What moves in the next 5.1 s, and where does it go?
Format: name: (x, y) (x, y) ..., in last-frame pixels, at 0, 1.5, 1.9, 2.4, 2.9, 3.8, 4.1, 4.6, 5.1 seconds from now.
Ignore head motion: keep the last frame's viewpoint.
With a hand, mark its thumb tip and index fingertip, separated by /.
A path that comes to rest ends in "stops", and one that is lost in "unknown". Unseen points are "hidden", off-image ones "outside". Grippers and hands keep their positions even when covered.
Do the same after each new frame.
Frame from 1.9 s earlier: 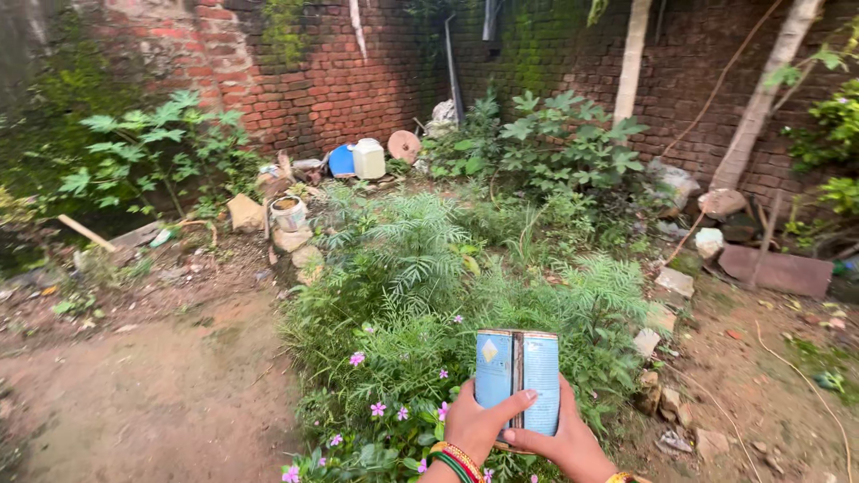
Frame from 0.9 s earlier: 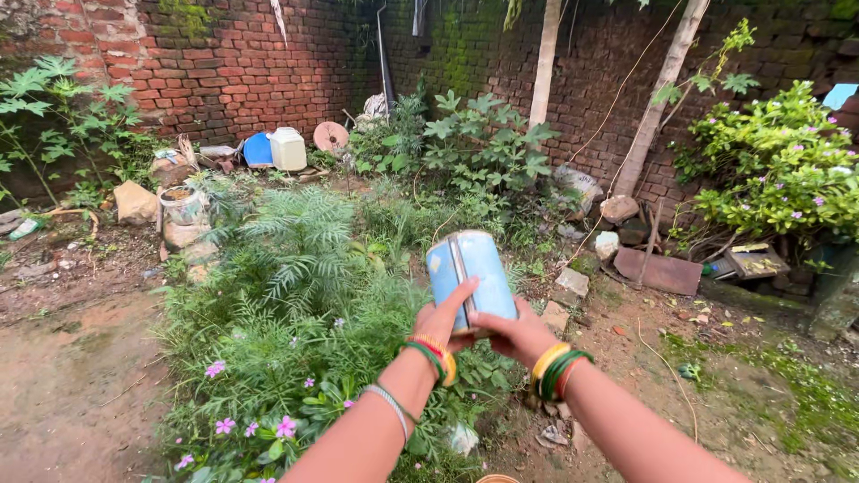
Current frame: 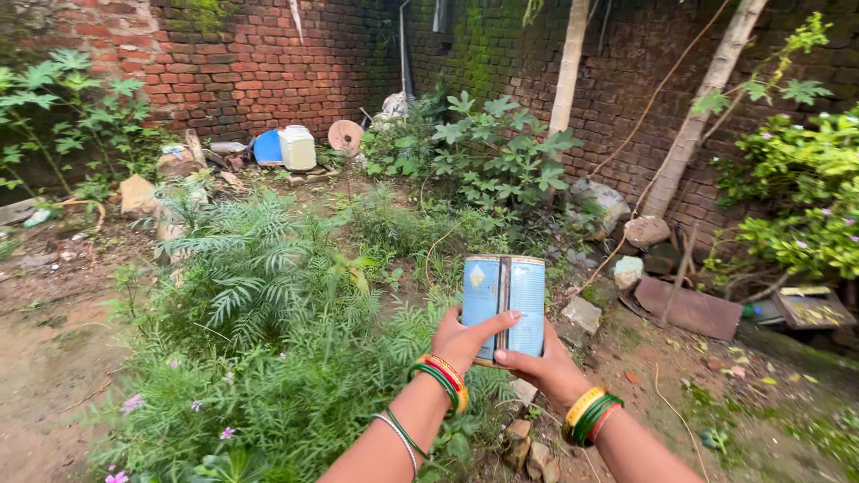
light blue tin can: (503, 309) (559, 278) (531, 259) (518, 237) (509, 236) (504, 232) (500, 227) stops
left hand: (511, 317)/(484, 309) (574, 275)/(551, 284) (547, 251)/(528, 264) (534, 227)/(506, 248) (516, 224)/(503, 246) (510, 219)/(497, 243) (507, 217)/(484, 242) stops
right hand: (502, 353)/(514, 317) (570, 306)/(568, 275) (540, 285)/(537, 260) (530, 257)/(521, 241) (525, 246)/(515, 239) (520, 238)/(507, 239) (518, 239)/(504, 233) (514, 237)/(501, 236) (511, 236)/(497, 237)

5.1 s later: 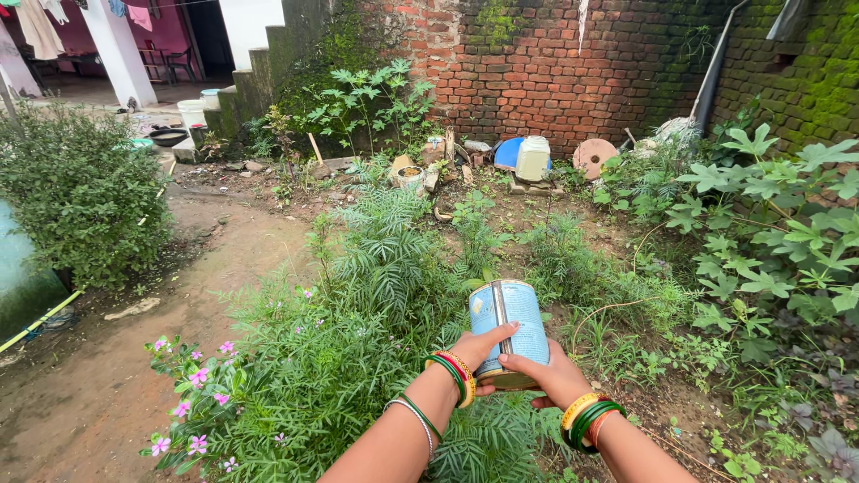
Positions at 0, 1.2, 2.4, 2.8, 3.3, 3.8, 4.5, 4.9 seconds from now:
light blue tin can: (509, 333) (496, 329) (495, 334) (494, 342) (497, 333) (494, 342) stops
left hand: (513, 325)/(498, 343) (500, 323)/(478, 338) (500, 323)/(488, 346) (498, 327)/(487, 351) (500, 325)/(475, 342) (498, 330)/(489, 352) stops
right hand: (506, 357)/(523, 348) (493, 355)/(519, 338) (492, 352)/(516, 345) (490, 355)/(509, 359) (493, 354)/(517, 346) (491, 354)/(509, 360) stops

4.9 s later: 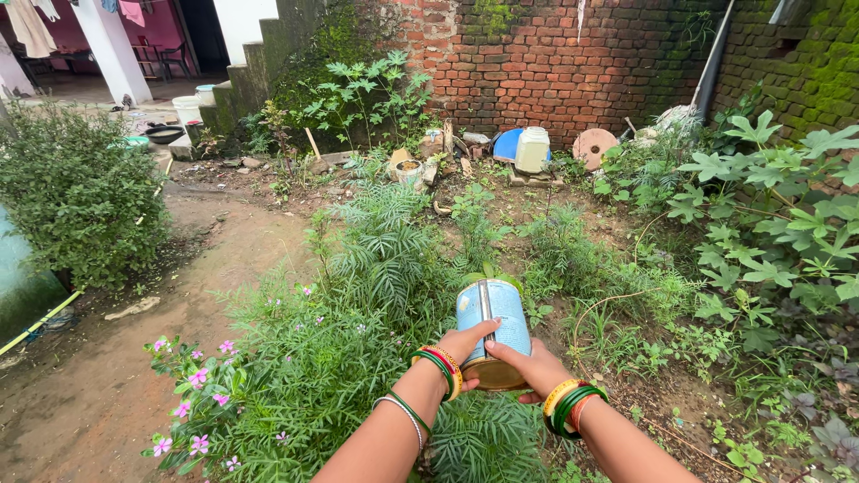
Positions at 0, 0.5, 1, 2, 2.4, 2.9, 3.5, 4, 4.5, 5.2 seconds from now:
light blue tin can: (494, 333) (504, 342) (550, 336) (637, 306) (654, 299) (644, 305) (647, 300) (604, 323) (562, 339) (497, 262)
left hand: (497, 321)/(485, 342) (510, 330)/(499, 351) (553, 333)/(526, 342) (646, 296)/(611, 313) (662, 302)/(617, 301) (652, 292)/(618, 309) (655, 304)/(610, 301) (514, 356)/(494, 359) (457, 396)/(455, 404) (463, 238)/(471, 248)
right hand: (491, 344)/(512, 351) (504, 351)/(523, 360) (549, 357)/(554, 358) (643, 312)/(648, 337) (660, 321)/(678, 319) (655, 306)/(655, 333) (650, 320)/(669, 321) (602, 360)/(640, 322) (566, 388)/(600, 310) (501, 297)/(530, 235)

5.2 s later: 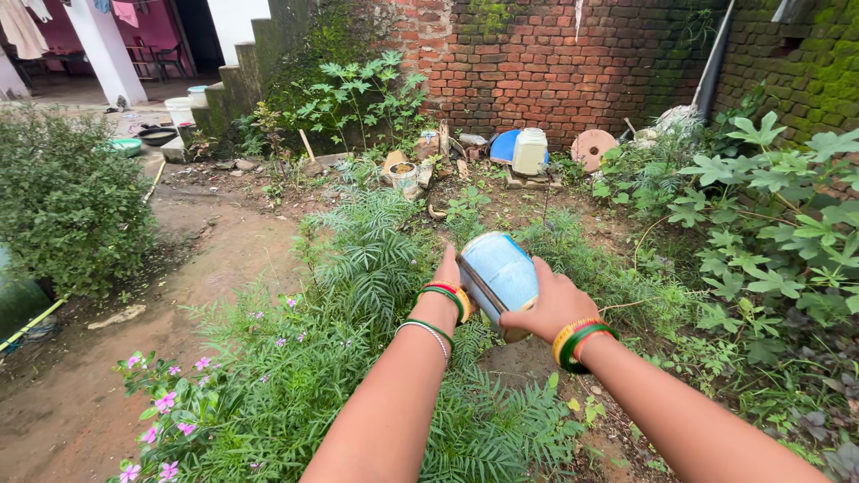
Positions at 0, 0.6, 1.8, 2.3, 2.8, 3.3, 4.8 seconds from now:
light blue tin can: (502, 282) (461, 251) (414, 268) (401, 259) (377, 258) (377, 263) (390, 330)
left hand: (467, 253)/(475, 263) (470, 231)/(465, 249) (413, 250)/(405, 266) (396, 240)/(389, 260) (373, 242)/(369, 264) (371, 244)/(371, 273) (407, 331)/(360, 330)
right hand: (505, 328)/(539, 257) (454, 258)/(493, 244) (406, 286)/(449, 257) (397, 278)/(438, 239) (366, 269)/(409, 221) (364, 267)/(406, 226) (391, 372)/(439, 283)

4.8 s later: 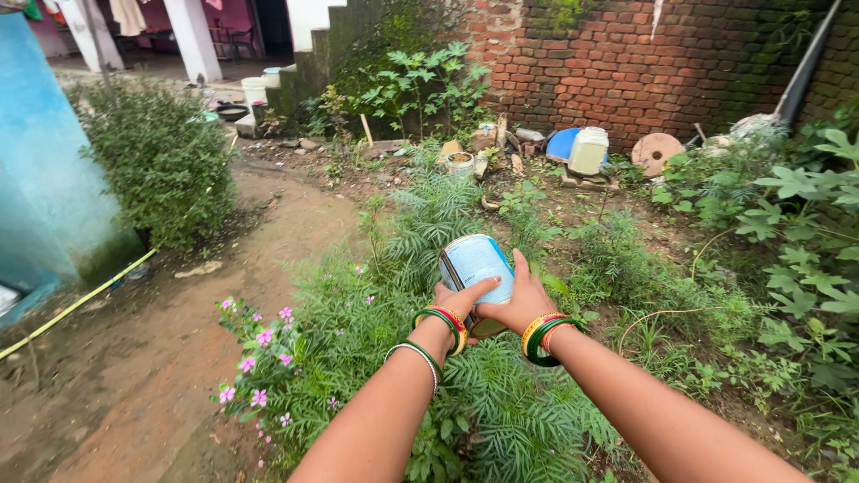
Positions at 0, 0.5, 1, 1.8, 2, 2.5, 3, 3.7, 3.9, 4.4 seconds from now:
light blue tin can: (478, 282) (441, 327) (349, 443) outside outside outside outside outside outside outside
left hand: (497, 280)/(447, 283) (457, 353)/(391, 313) outside/(312, 400) outside outside outside outside outside outside outside
right hand: (479, 314)/(521, 248) (436, 369)/(487, 287) outside/(393, 403) outside outside outside outside outside outside outside

